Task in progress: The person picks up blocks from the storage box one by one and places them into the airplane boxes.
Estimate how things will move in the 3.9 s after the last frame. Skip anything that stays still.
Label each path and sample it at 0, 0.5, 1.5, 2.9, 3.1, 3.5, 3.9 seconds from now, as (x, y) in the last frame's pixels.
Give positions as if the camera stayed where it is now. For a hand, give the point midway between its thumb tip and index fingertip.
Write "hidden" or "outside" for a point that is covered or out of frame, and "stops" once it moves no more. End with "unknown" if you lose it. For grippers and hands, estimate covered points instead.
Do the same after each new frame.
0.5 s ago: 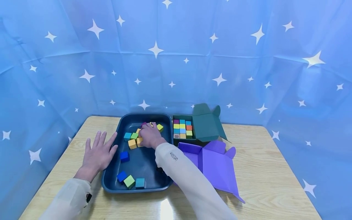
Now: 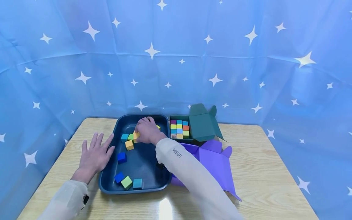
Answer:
orange block: (136, 136) (150, 128) (187, 132) (186, 135) hidden hidden hidden
right hand: (140, 137) (154, 129) (190, 132) (187, 134) (184, 134) (183, 138) (184, 139)

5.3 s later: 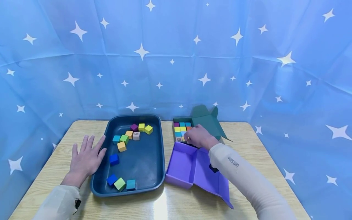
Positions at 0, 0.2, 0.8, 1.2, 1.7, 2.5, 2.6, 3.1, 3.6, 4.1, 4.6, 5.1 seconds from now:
green cardboard box: (196, 127) (197, 127) (198, 127) (202, 126) (211, 126) (228, 126) (230, 126) (234, 125) stops
purple cardboard box: (194, 167) (194, 167) (194, 167) (194, 167) (194, 167) (194, 167) (194, 167) (194, 167) (194, 167) (194, 167) (201, 168) (204, 169)
right hand: (193, 143) (192, 142) (181, 137) (185, 136) (194, 136) (212, 134) (214, 134) (218, 133) (218, 133) (191, 141) (174, 170) (176, 174)

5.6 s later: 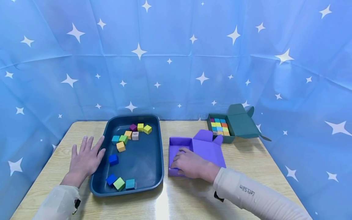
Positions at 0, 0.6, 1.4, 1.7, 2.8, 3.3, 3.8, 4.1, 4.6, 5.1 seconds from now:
dark blue plastic tray: (130, 155) (130, 155) (130, 155) (130, 159) (130, 163) stops
yellow block: (147, 129) (147, 129) (147, 129) (147, 129) (147, 129) (147, 129) (149, 134) (149, 135) (148, 136) (151, 128)
right hand: (178, 171) (176, 174) (175, 170) (176, 172) (163, 142) (156, 131) (154, 132) (154, 133) (153, 134) (156, 128)

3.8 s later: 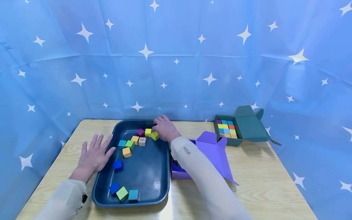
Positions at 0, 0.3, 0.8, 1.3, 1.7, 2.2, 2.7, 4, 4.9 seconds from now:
yellow block: (155, 136) (154, 136) (154, 137) (156, 130) (174, 130) (178, 144) (176, 148) stops
right hand: (160, 133) (159, 133) (158, 134) (162, 129) (179, 129) (183, 143) (181, 148) (177, 139) (147, 138)

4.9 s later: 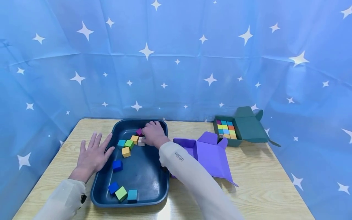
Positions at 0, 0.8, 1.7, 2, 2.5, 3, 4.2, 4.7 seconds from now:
wooden number block: (141, 141) (141, 142) (170, 135) (180, 139) (185, 146) (184, 149) stops
right hand: (146, 139) (146, 141) (173, 137) (182, 140) (189, 148) (189, 150) (188, 145) (171, 135)

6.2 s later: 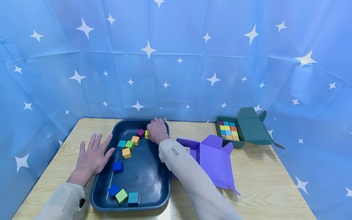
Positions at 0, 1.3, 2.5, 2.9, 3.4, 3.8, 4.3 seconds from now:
yellow block: (147, 134) (165, 128) (194, 149) (193, 152) (192, 153) (193, 153) (193, 157)
right hand: (154, 134) (170, 128) (199, 150) (200, 154) (198, 154) (198, 153) (186, 147)

